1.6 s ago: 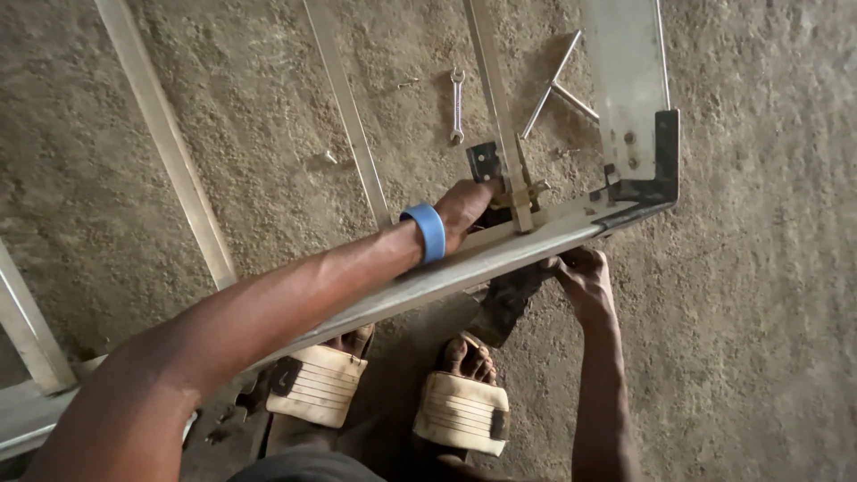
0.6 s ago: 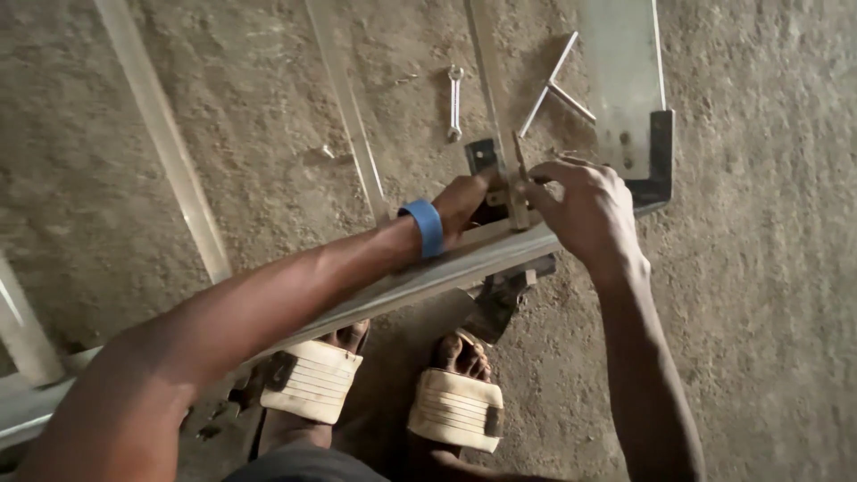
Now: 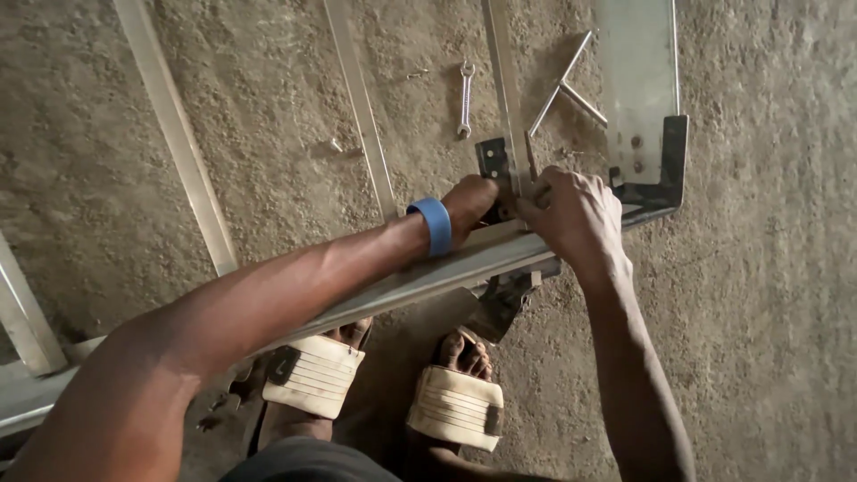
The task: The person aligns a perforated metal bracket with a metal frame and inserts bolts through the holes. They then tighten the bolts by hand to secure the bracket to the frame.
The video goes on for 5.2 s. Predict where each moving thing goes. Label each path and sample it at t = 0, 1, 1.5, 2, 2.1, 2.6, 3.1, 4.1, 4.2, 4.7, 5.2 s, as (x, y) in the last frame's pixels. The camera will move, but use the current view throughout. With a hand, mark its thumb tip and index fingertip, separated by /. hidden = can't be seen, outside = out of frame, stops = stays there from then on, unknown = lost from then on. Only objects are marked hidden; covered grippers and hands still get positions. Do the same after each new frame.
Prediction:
black perforated metal bracket: (497, 167) (501, 171) (496, 174) (491, 174) (489, 173) (488, 179) (493, 182) (500, 182) (501, 181) (508, 183) (500, 174)
small steel bolt: (547, 187) (547, 187) (547, 187) (538, 190) (538, 190) (536, 193) (542, 189) (558, 176) (582, 177) hidden hidden
left hand: (513, 192)/(520, 200) (511, 203)/(510, 212) (507, 206)/(507, 213) (505, 204)/(511, 206) (506, 203)/(512, 205) (499, 195)/(508, 206) (495, 187)/(512, 201) (499, 201)/(511, 203) (495, 203)/(509, 206) (488, 201)/(482, 182) (494, 192)/(502, 198)
right hand: (516, 208)/(540, 202) (580, 184)/(565, 180) (574, 160)/(567, 161) (546, 197)/(559, 191) (536, 197)/(542, 191) (548, 190)/(555, 181) (541, 162)/(544, 159) (563, 189)/(556, 184) (591, 185)/(583, 178) (562, 257)/(557, 256) (511, 197)/(517, 198)

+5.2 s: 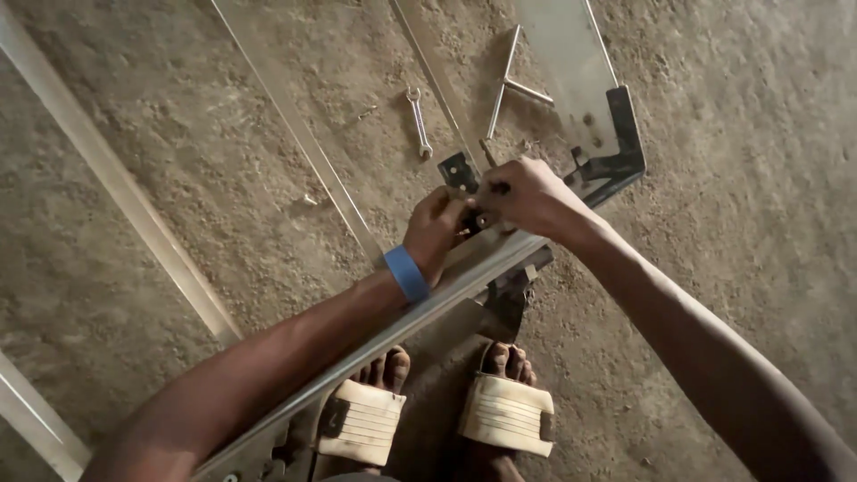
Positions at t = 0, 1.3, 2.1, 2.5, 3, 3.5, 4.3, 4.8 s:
black perforated metal bracket: (465, 179) (472, 187) (480, 194) (476, 196) (478, 198) (471, 199) (467, 203) (466, 207)
left hand: (464, 198)/(473, 202) (451, 198)/(464, 208) (445, 160)/(440, 181) (452, 235)/(432, 224) (466, 225)/(472, 228) (448, 249)/(448, 240) (448, 241)/(449, 245) (445, 249)/(455, 247)
right hand: (479, 201)/(485, 200) (484, 117)/(492, 133) (457, 153)/(489, 174) (453, 151)/(483, 170) (458, 154)/(489, 174) (456, 155)/(487, 177) (453, 160)/(485, 183) (450, 163)/(481, 186)

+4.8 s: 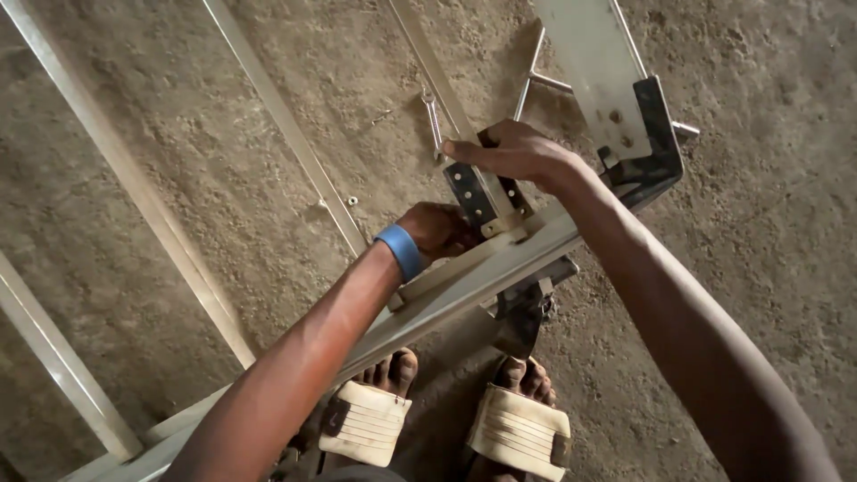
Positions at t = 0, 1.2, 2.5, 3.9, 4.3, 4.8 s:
black perforated metal bracket: (478, 195) (461, 224) (475, 214) (478, 214) (484, 212) (488, 213)
left hand: (462, 238)/(473, 236) (442, 231)/(455, 236) (441, 239)/(464, 248) (452, 208)/(475, 226) (471, 215)/(494, 230) (486, 237)/(494, 249)
right hand: (449, 151)/(491, 173) (436, 174)/(472, 193) (450, 167)/(490, 192) (448, 170)/(493, 199) (468, 156)/(502, 196) (487, 126)/(503, 194)

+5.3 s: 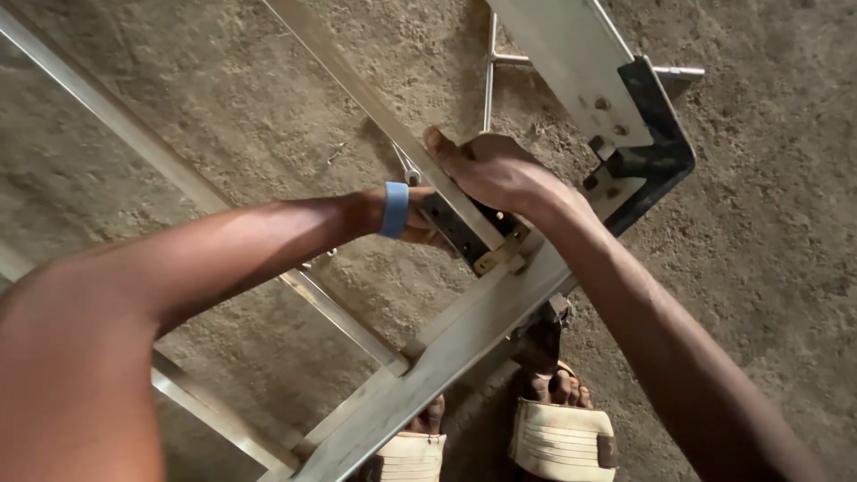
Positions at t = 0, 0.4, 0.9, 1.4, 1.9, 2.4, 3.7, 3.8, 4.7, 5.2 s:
black perforated metal bracket: (463, 224) (463, 222) (465, 212) (470, 209) (472, 206) stops
left hand: (453, 231)/(475, 228) (465, 188)/(479, 204) (466, 168)/(479, 197) (468, 162)/(486, 201) (468, 163)/(484, 201) (470, 157)/(484, 201) (471, 160)/(487, 203) stops
right hand: (428, 135)/(468, 201) (431, 147)/(464, 198) (510, 237)/(489, 240) (471, 266)/(457, 249) (469, 270)/(467, 260) (463, 268)/(461, 256) (477, 272)/(472, 265) (478, 273)/(474, 267) (488, 269)/(481, 257) (490, 270)/(488, 260)

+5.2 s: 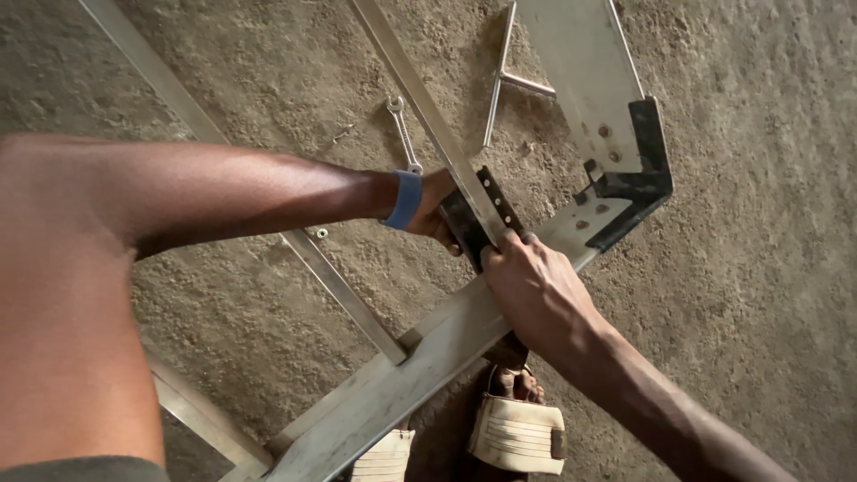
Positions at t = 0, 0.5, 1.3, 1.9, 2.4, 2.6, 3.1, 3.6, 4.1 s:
right hand: (502, 274)/(500, 264) (493, 265)/(490, 248) (500, 274)/(498, 261) (491, 264)/(491, 261) (497, 273)/(478, 242) (501, 271)/(493, 255) (507, 245)/(501, 248) (508, 277)/(501, 278) (492, 278)/(496, 265)

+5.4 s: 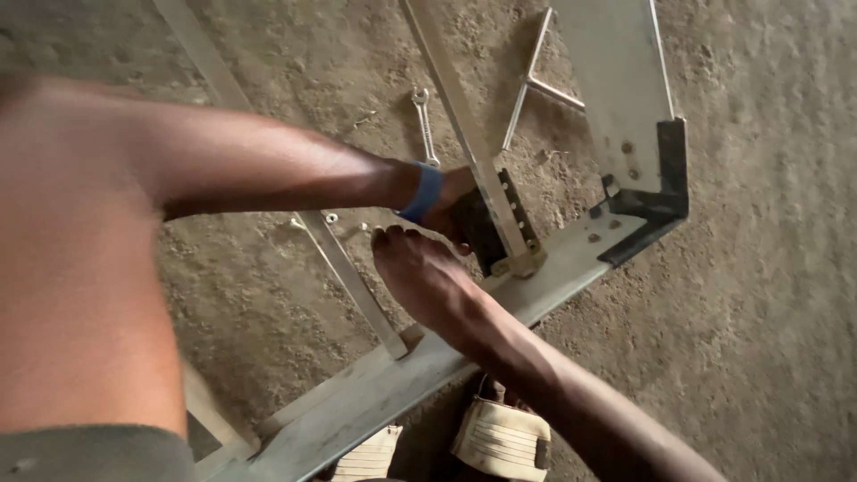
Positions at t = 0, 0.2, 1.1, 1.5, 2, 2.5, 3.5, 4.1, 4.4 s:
small steel nut: (332, 217) (332, 217) (443, 247) (510, 264) hidden hidden hidden hidden hidden
right hand: (390, 258)/(388, 254) (372, 243)/(375, 245) (421, 282)/(420, 283) (532, 258)/(516, 255) (512, 272)/(503, 264) (502, 272)/(501, 270) (507, 269)/(507, 271) (514, 271)/(507, 262) (508, 272)/(500, 260)

